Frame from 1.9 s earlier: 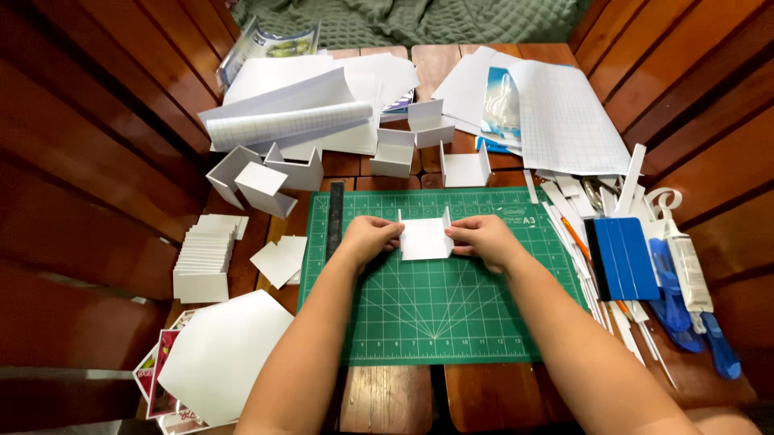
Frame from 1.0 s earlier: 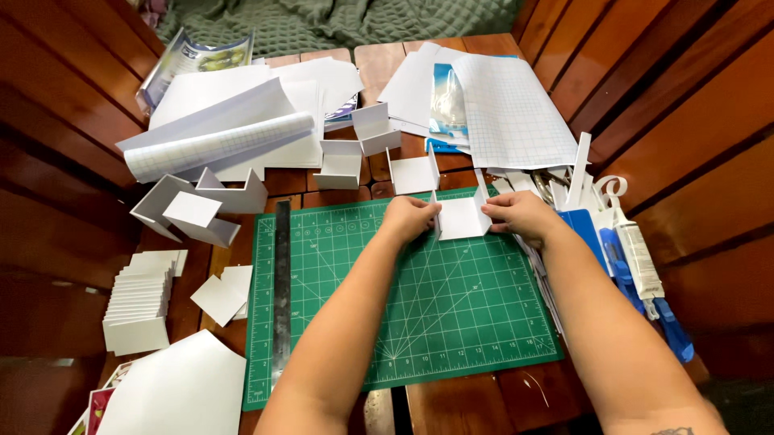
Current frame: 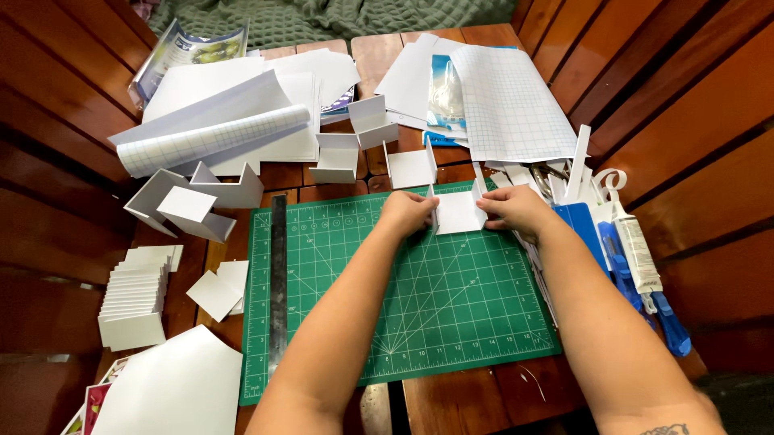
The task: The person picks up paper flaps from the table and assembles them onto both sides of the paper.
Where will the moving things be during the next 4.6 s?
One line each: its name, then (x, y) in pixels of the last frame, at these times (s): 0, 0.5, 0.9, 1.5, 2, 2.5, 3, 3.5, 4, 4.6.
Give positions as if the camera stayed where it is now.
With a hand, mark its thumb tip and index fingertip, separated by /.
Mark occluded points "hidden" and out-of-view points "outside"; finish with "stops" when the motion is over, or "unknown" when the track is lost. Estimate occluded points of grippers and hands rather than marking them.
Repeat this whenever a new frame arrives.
left hand: (436, 200)/(430, 203) (435, 202)/(429, 209) (435, 201)/(427, 208) (436, 202)/(429, 210) (437, 200)/(431, 208) (438, 200)/(430, 209) (438, 200)/(430, 210) (402, 233)/(402, 246) (297, 388)/(298, 370) (267, 344)/(255, 338)
right hand: (475, 201)/(478, 196) (476, 200)/(478, 198) (478, 199)/(479, 198) (478, 200)/(479, 197) (478, 199)/(479, 196) (478, 199)/(479, 197) (477, 196)/(479, 198) (515, 196)/(517, 200) (550, 300)/(550, 297) (522, 328)/(528, 312)

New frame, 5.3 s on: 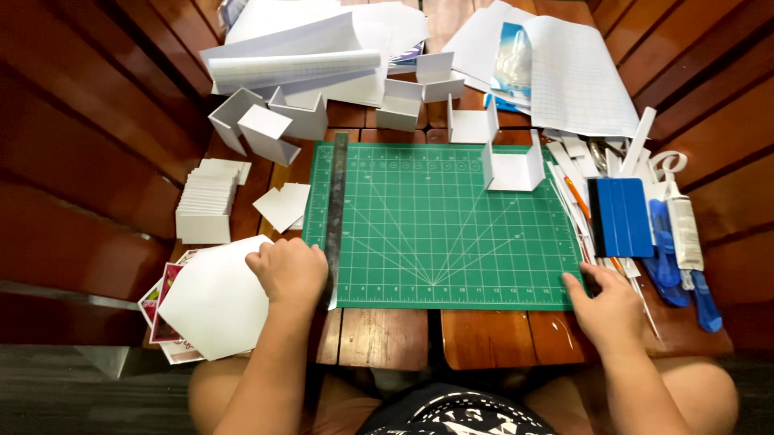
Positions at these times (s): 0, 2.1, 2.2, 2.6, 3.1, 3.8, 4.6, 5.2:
white U-shaped card piece: (472, 123) (472, 123) (472, 123) (472, 123) (472, 121) (452, 123) stops
curled grid-printed sheet: (573, 79) (581, 75) (581, 76) (588, 67) stops
right hand: (569, 278)/(583, 267) (515, 107)/(516, 112) (515, 105)/(517, 111) (528, 88)/(524, 98) (491, 92)/(489, 107) (472, 103)/(471, 107) (475, 106)/(480, 110) (473, 104)/(476, 111)

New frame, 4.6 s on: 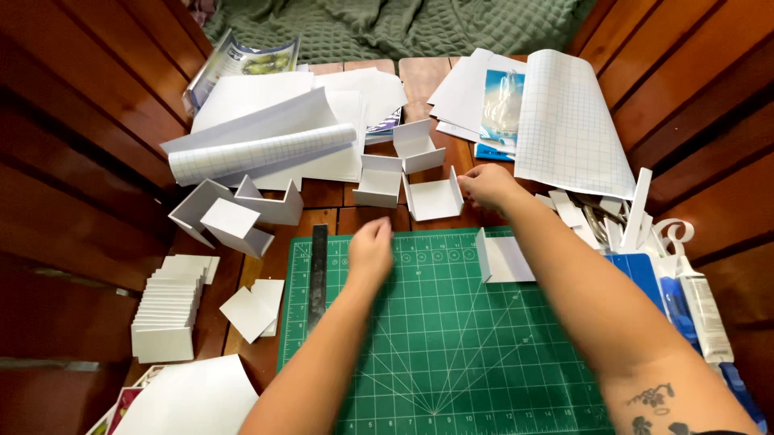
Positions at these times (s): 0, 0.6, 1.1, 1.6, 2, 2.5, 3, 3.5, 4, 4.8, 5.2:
left hand: (388, 231)/(392, 230) (412, 206)/(415, 215) (424, 199)/(419, 206) (426, 200)/(421, 208) (424, 198)/(421, 207) (425, 197)/(422, 209) (421, 195)/(420, 208) (422, 195)/(422, 206) (420, 194)/(420, 205) (425, 196)/(420, 206) (414, 219)/(408, 223)
right hand: (456, 180)/(462, 181) (454, 178)/(459, 183) (459, 179)/(463, 183) (459, 180)/(463, 188) (459, 180)/(462, 190) (457, 182)/(463, 188) (460, 182)/(465, 187) (461, 182)/(464, 188) (461, 182)/(464, 189) (457, 177)/(465, 188) (485, 171)/(495, 180)

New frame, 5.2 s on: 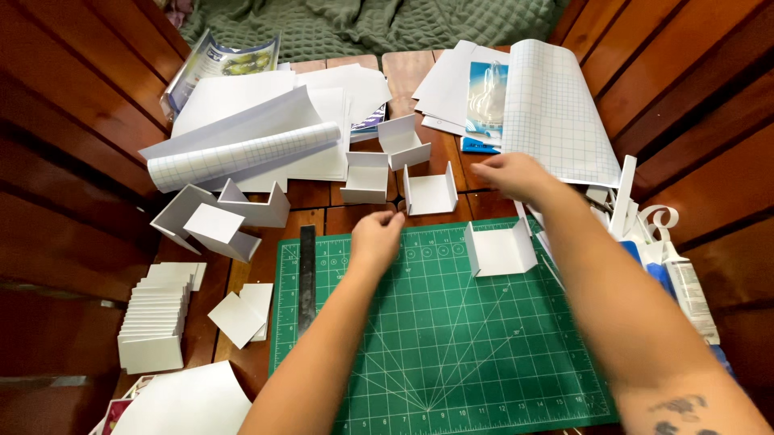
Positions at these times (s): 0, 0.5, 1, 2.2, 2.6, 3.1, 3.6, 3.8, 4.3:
white U-shaped card piece: (499, 250) (502, 250) (504, 243) (494, 218) (504, 217) stops
left hand: (401, 217)/(395, 221) (471, 252)/(461, 251) (490, 248)/(472, 244) (485, 241)/(469, 224) (487, 239)/(470, 222) (492, 219)/(475, 220) (482, 221)/(466, 219) (486, 226)/(473, 219) (483, 223)/(472, 214)
right hand: (469, 166)/(480, 174) (532, 228)/(530, 225) (527, 215)/(526, 213) (498, 217)/(518, 211) (518, 205)/(520, 210) (524, 205)/(522, 204) (525, 206)/(522, 203) (527, 205)/(522, 201) (532, 203)/(522, 199)

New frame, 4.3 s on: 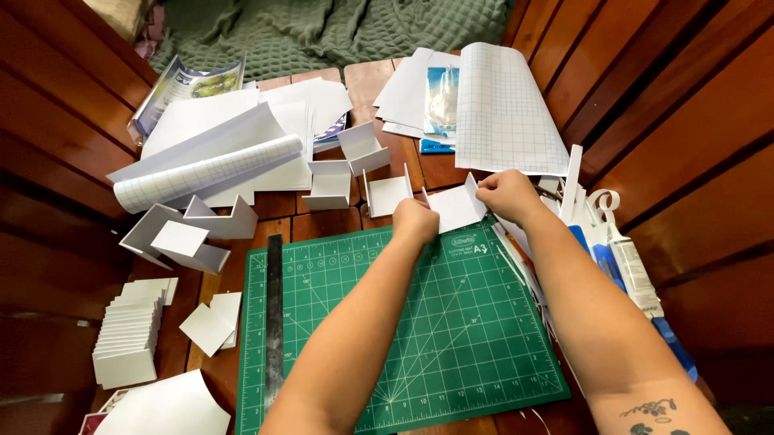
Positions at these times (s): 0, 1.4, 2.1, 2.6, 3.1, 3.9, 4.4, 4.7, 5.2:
white U-shaped card piece: (455, 205) (454, 188) (455, 187) (432, 183) (445, 187) (446, 186) (449, 189) (450, 193) (434, 190)
left hand: (442, 218)/(433, 211) (434, 198)/(415, 185) (434, 200)/(416, 184) (451, 189)/(455, 182) (465, 220)/(464, 197) (466, 223)/(468, 197) (462, 235)/(465, 205) (459, 284)/(461, 250) (363, 391)/(365, 364)
right hand: (483, 195)/(476, 193) (473, 180)/(467, 180) (476, 180)/(469, 179) (475, 178)/(470, 178) (473, 179)/(469, 181) (477, 178)/(470, 181) (477, 175)/(475, 182) (475, 168)/(479, 175) (461, 176)/(463, 171)

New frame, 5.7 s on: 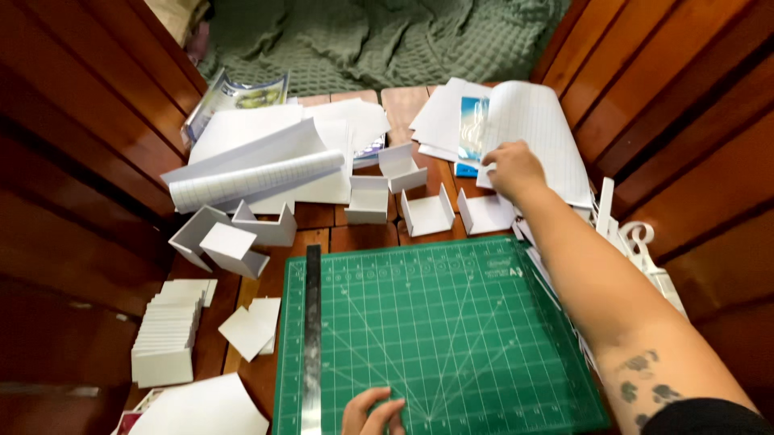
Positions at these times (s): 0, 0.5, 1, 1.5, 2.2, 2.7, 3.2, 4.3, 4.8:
white U-shaped card piece: (485, 213) (485, 213) (485, 213) (485, 213) (485, 213) (485, 213) (485, 213) (468, 198) (447, 191)
curled grid-printed sheet: (536, 133) (529, 142) (529, 142) (529, 142) (533, 145) (553, 138) (541, 144) stops
left hand: (397, 406)/(405, 399) (406, 413)/(400, 402) (388, 405)/(396, 402) (388, 404)/(395, 398) (380, 407)/(388, 397) unknown
right hand: (493, 168)/(486, 165) (514, 194)/(510, 183) (496, 252)/(488, 244) (493, 245)/(485, 230) (504, 194)/(492, 178) (504, 174)/(495, 173) (517, 199)/(503, 193) (474, 222)/(458, 184) (460, 214)/(442, 183)

